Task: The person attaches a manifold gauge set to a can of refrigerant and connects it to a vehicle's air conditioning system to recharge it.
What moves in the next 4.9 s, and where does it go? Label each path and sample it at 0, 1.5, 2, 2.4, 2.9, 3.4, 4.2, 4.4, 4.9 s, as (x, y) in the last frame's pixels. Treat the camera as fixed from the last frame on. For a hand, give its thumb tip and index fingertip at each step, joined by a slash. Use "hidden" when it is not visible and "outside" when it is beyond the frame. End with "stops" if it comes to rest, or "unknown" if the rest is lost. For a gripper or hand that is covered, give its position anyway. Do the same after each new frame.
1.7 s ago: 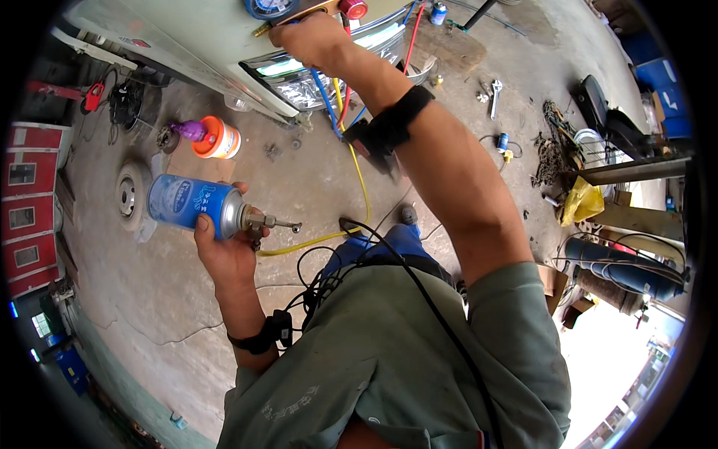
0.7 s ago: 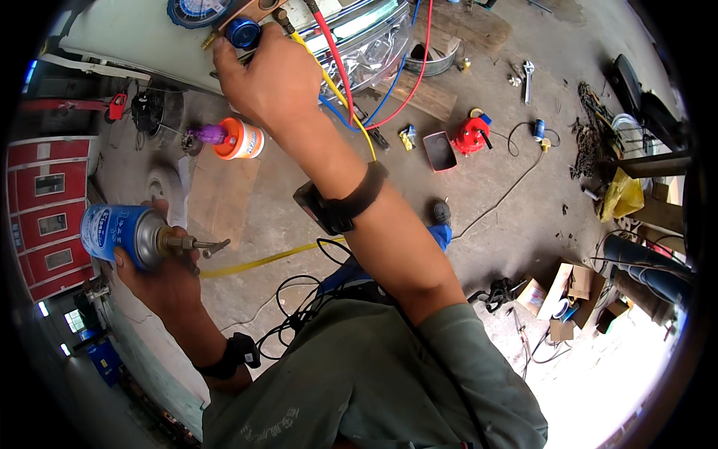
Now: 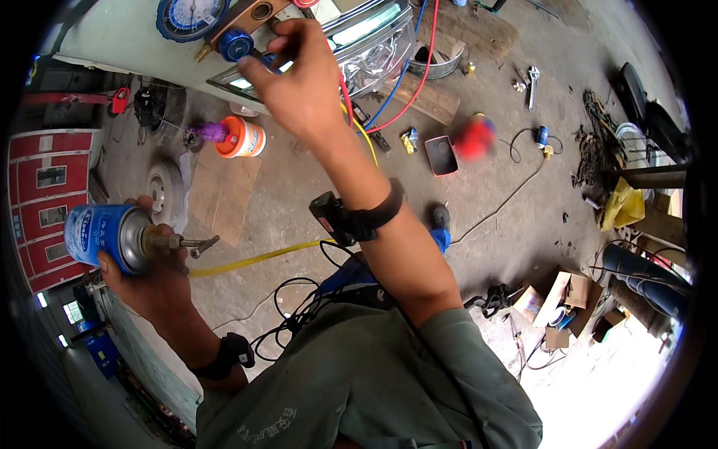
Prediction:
blue refrigerant can: (108, 237) (118, 229) (57, 326) (60, 276) (49, 303) (53, 310) (75, 230) (63, 253) (105, 187)
metal T-handle can tap valve: (175, 242) (194, 236) (122, 307) (154, 269) (127, 278) (147, 285) (172, 214) (153, 225) (202, 161)
yellow charging hose: (309, 245) (318, 252) (298, 253) (301, 260) (295, 260) (288, 257) (294, 241) (296, 245) (275, 262)
left hand: (101, 251)/(130, 199) (112, 248)/(143, 193) (69, 336)/(67, 240) (75, 310)/(82, 216) (65, 333)/(67, 238) (84, 324)/(84, 216) (77, 278)/(91, 198) (78, 263)/(89, 186) (108, 180)/(140, 143)
right hand: (256, 53)/(284, 34) (271, 27)/(284, 35) (215, 36)/(254, 45) (227, 53)/(265, 44) (224, 49)/(268, 33) (231, 58)/(266, 38) (236, 62)/(269, 28) (238, 64)/(271, 33) (219, 192)/(234, 141)

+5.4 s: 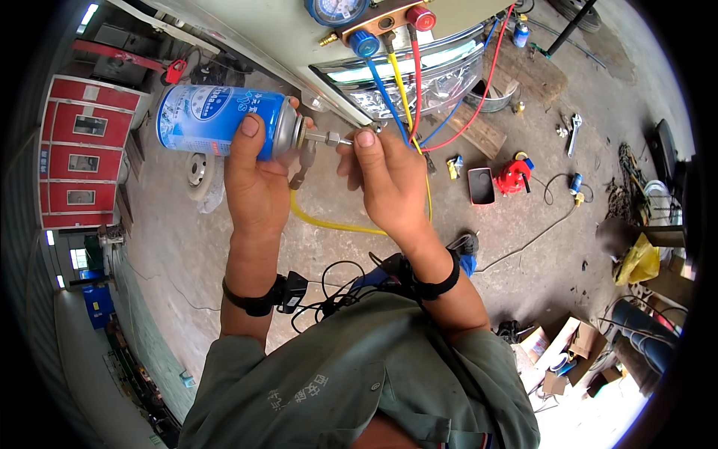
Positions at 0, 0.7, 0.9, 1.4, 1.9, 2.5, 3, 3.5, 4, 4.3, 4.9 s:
blue refrigerant can: (227, 121) (212, 147) (209, 154) (217, 147) (217, 150) (217, 152) (221, 151) (225, 149) (221, 163) (211, 170) (227, 167)
metal T-handle can tap valve: (331, 138) (304, 171) (296, 178) (303, 174) (302, 176) (304, 175) (307, 172) (312, 170) (309, 179) (300, 177) (339, 176)
yellow charging hose: (376, 231) (397, 227) (400, 227) (392, 223) (391, 226) (398, 234) (394, 240) (379, 240) (362, 253) (363, 254) (412, 268)
blue manifold valve knob: (363, 44) (363, 44) (351, 39) (351, 44) (349, 39) (359, 39) (364, 43) (374, 39) (383, 34) (364, 46) (364, 46)
left hand: (247, 117)/(272, 101) (219, 153)/(241, 124) (215, 158)/(236, 132) (223, 151)/(244, 128) (221, 156)/(242, 130) (224, 159)/(248, 135) (227, 156)/(253, 132) (239, 155)/(254, 128) (231, 163)/(255, 138) (218, 169)/(246, 139) (236, 167)/(275, 133)
right hand: (365, 129)/(350, 144) (354, 60)/(386, 51) (340, 40)/(367, 44) (337, 41)/(363, 58) (339, 35)/(365, 46) (351, 33)/(369, 43) (379, 29)/(364, 43) (354, 35)/(377, 61) (363, 29)/(394, 47) (373, 107)/(378, 87) (383, 197)/(395, 170)

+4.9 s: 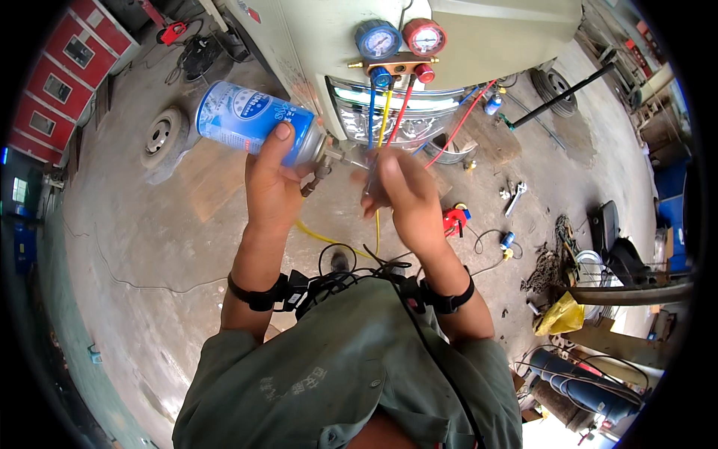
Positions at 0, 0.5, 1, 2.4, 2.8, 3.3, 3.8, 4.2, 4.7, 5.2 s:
blue refrigerant can: (258, 122) (265, 127) (267, 131) (281, 154) (276, 151) (278, 149) (284, 145) (283, 149) (267, 157) (269, 159)
metal T-handle can tap valve: (346, 156) (355, 160) (359, 172) (369, 199) (365, 195) (366, 194) (370, 191) (371, 195) (355, 201) (359, 214)
yellow charging hose: (378, 238) (387, 238) (387, 256) (347, 261) (364, 263) (374, 260) (382, 260) (383, 261) (377, 267) (346, 241)
left hand: (274, 123)/(300, 113) (288, 125)/(313, 115) (287, 131)/(317, 121) (313, 166)/(312, 133) (307, 163)/(317, 143) (301, 156)/(306, 131) (311, 155)/(314, 131) (313, 160)/(316, 135) (299, 168)/(295, 134) (298, 191)/(295, 127)
right hand: (375, 176)/(382, 165) (372, 178)/(392, 160) (368, 201)/(386, 173) (382, 216)/(394, 201) (395, 206)/(390, 202) (381, 210)/(392, 201) (382, 206)/(396, 197) (397, 190)/(387, 209) (407, 186)/(371, 232) (379, 211)/(369, 230)

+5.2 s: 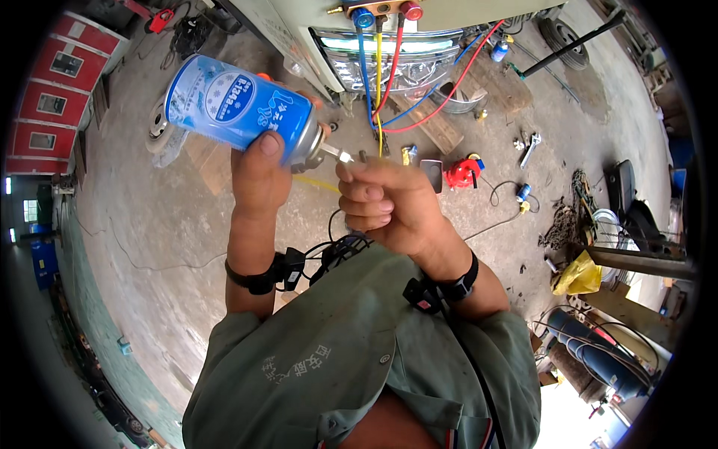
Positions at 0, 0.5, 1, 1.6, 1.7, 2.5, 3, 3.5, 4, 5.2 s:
blue refrigerant can: (240, 110) (241, 108) (247, 104) (247, 98) (246, 97) (242, 113) (258, 112) (272, 105) stops
metal T-handle can tap valve: (342, 156) (343, 145) (349, 142) (350, 142) (348, 144) (330, 150) (343, 157) (356, 156) (355, 157) (350, 158)
yellow charging hose: (331, 187) (327, 201) (339, 198) (344, 194) (347, 193) (415, 150) (418, 150) (425, 149) (428, 148) (421, 141)
left hand: (270, 137)/(268, 76) (265, 114)/(268, 80) (275, 112)/(294, 88) (265, 107)/(285, 77) (263, 107)/(282, 74) (261, 126)/(275, 100) (282, 130)/(284, 101) (296, 126)/(295, 92) (288, 126)/(295, 94) (301, 134)/(293, 93)
right hand: (366, 152)/(357, 174) (373, 151)/(352, 174) (379, 151)/(358, 167) (383, 148)/(360, 174) (366, 159)/(361, 157) (371, 155)/(349, 167) (371, 167)/(356, 170) (369, 178)/(370, 171) (373, 180)/(362, 180) (353, 185)/(360, 168)

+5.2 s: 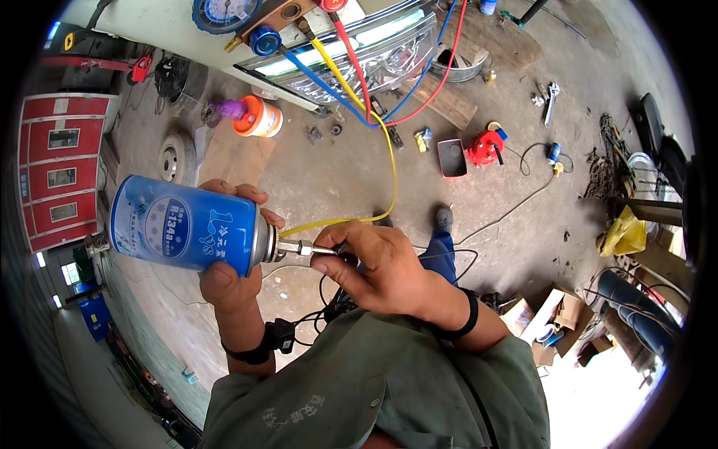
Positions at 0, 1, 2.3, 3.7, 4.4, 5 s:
blue refrigerant can: (188, 227) (180, 219) (202, 189) (312, 177) (317, 187) (322, 184)
metal T-handle can tap valve: (304, 248) (280, 257) (305, 226) (411, 151) (415, 148) (424, 150)
yellow charging hose: (395, 196) (364, 217) (355, 219) (417, 260) (428, 259) (437, 258)
left hand: (219, 269)/(220, 183) (207, 270)/(217, 182) (216, 218)/(245, 151) (254, 152)/(286, 153) (265, 154)/(307, 179) (263, 166)/(303, 172)
right hand: (320, 272)/(327, 245) (322, 228)/(293, 295) (322, 238)/(322, 230) (437, 112)/(405, 142) (439, 105)/(406, 141) (445, 102)/(416, 132)

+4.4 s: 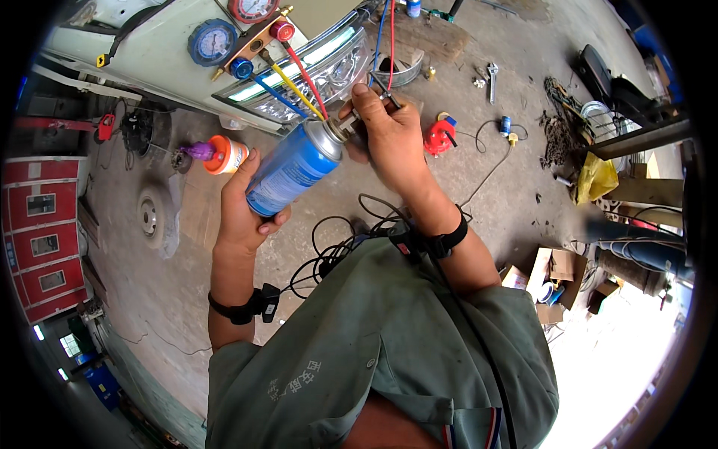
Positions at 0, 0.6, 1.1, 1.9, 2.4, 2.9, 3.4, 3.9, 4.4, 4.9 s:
blue refrigerant can: (293, 168) (296, 165) (297, 164) (294, 173) (292, 192) (265, 186) (239, 189) (239, 181) (246, 179) (233, 203)
metal T-handle can tap valve: (356, 117) (363, 118) (367, 118) (364, 127) (349, 139) (339, 140) (316, 184) (320, 193) (314, 199) (285, 229)
yellow charging hose: (389, 199) (396, 196) (398, 206) (392, 213) (391, 207) (377, 216) (333, 226) (329, 229) (366, 161) (350, 196)
left hand: (250, 149)/(284, 165) (250, 156)/(280, 160) (289, 188)/(269, 153) (297, 206)/(257, 162) (296, 229)/(276, 181) (264, 220)/(244, 174) (236, 198)/(270, 158) (237, 184)/(277, 157) (239, 176)/(269, 166) (213, 207)/(256, 198)
right hand: (364, 84)/(349, 115) (369, 82)/(355, 108) (376, 85)/(359, 111) (371, 92)/(359, 121) (351, 106)/(345, 136) (355, 109)/(338, 134) (326, 155)/(315, 169) (304, 208)/(306, 192) (306, 209)/(307, 190) (320, 176)/(312, 158)

